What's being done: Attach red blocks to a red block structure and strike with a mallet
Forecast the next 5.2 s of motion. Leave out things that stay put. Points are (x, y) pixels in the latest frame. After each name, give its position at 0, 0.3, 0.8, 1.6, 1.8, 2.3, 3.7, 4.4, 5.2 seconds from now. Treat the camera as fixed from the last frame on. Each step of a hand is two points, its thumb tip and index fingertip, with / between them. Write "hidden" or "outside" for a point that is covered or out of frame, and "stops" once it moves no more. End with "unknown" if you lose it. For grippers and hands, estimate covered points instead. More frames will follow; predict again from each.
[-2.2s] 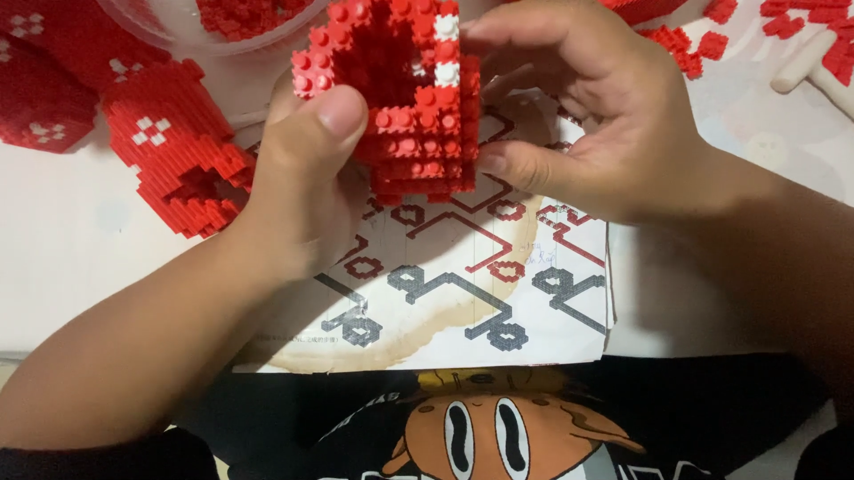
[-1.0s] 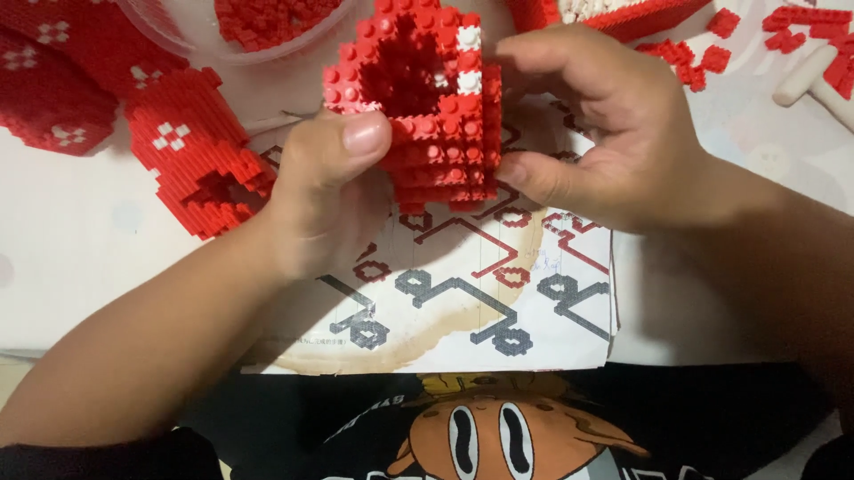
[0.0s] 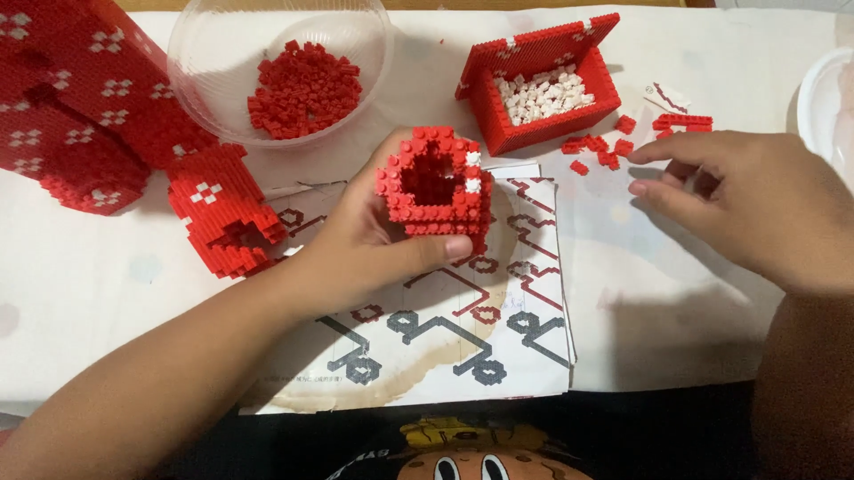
hollow red block structure with white flowers: (435, 191) (444, 199) (461, 212) (459, 200) (459, 198) (461, 199) (464, 210) (459, 200) (449, 205)
small red block: (579, 168) (579, 168) (588, 208) hidden hidden hidden (592, 237) hidden hidden
small red block: (572, 147) (572, 147) (572, 147) (572, 147) (572, 147) (572, 147) (578, 153) (523, 271) (524, 275)
left hand: (464, 248)/(461, 161) (479, 265)/(472, 166) (492, 271)/(493, 165) (496, 254)/(482, 154) (496, 252)/(481, 152) (500, 255)/(489, 148) (499, 269)/(497, 169) (497, 257)/(491, 156) (492, 264)/(486, 159)
right hand: (637, 188)/(632, 168) (603, 185)/(597, 160) (594, 227)/(602, 205) (512, 297)/(518, 270) (508, 304)/(515, 269) (505, 295)/(505, 274) (589, 165)/(588, 154) (535, 274)/(538, 287) (529, 308)/(501, 253)

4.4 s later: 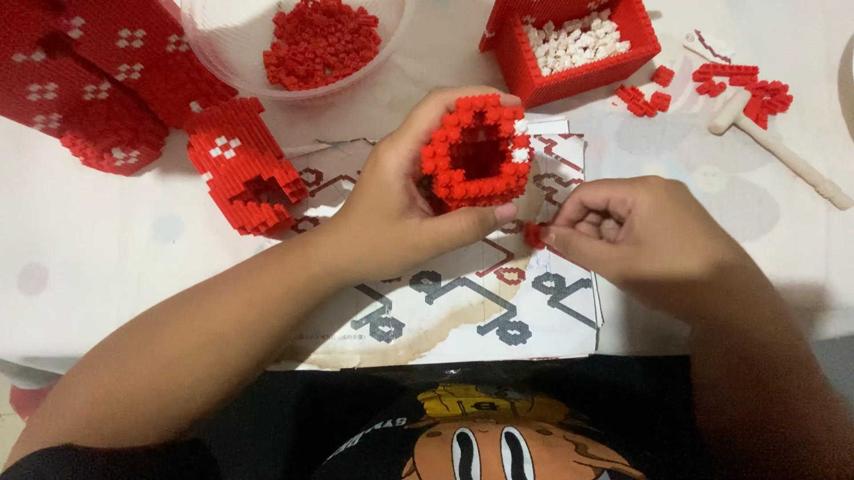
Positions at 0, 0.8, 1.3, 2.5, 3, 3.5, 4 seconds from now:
hollow red block structure with white flowers: (476, 153) (466, 157) (458, 152) (505, 211) stops
left hand: (516, 213)/(512, 104) (511, 221)/(507, 105) (497, 213)/(496, 136) (533, 287)/(533, 159) stops
right hand: (554, 239)/(556, 252) (546, 274)/(519, 217) (544, 245)/(543, 228) (536, 258)/(560, 261) (546, 255)/(558, 262) stops

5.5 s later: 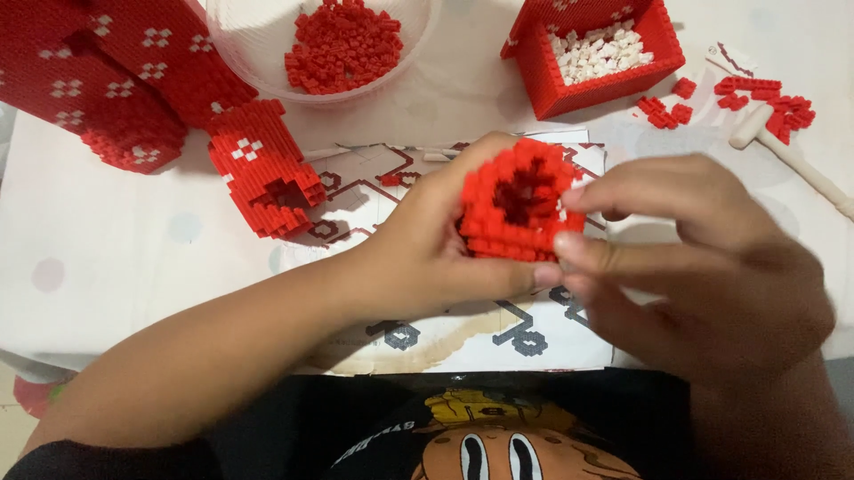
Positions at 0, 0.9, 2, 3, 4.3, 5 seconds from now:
hollow red block structure with white flowers: (522, 203) (504, 238) (509, 181) (463, 182) (466, 188) (462, 202)
small cream mallet: (790, 157) (790, 157) (790, 157) outside (533, 307) (580, 285)
left hand: (554, 283)/(560, 186) (544, 226)/(534, 234) (538, 248)/(543, 158) (427, 154)/(494, 113) (443, 168)/(499, 138) (451, 201)/(500, 133)
right hand: (574, 271)/(568, 244) (561, 190)/(549, 177) (788, 199)/(813, 157) (853, 189)/outside (483, 332)/(546, 220) (473, 311)/(552, 224)

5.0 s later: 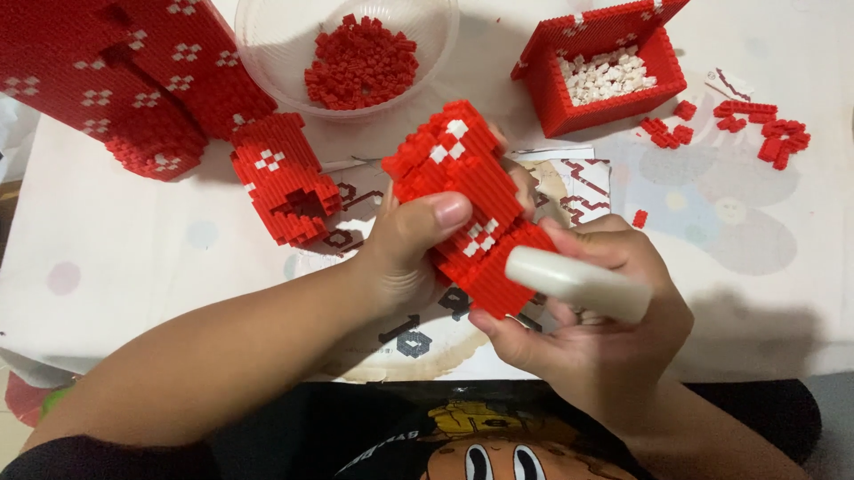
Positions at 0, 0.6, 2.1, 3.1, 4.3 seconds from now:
hollow red block structure with white flowers: (470, 209) (475, 213) (494, 175) (493, 193) (489, 197)
small cream mallet: (580, 288) (588, 299) (620, 194) (636, 189) (641, 186)
left hand: (463, 207)/(507, 146) (475, 211)/(515, 153) (532, 236)/(524, 158) (486, 157)/(517, 156) (487, 154)/(516, 157)
right hand: (477, 315)/(554, 232) (480, 315)/(557, 234) (738, 226)/(703, 227) (758, 237)/(705, 232) (731, 235)/(680, 228)

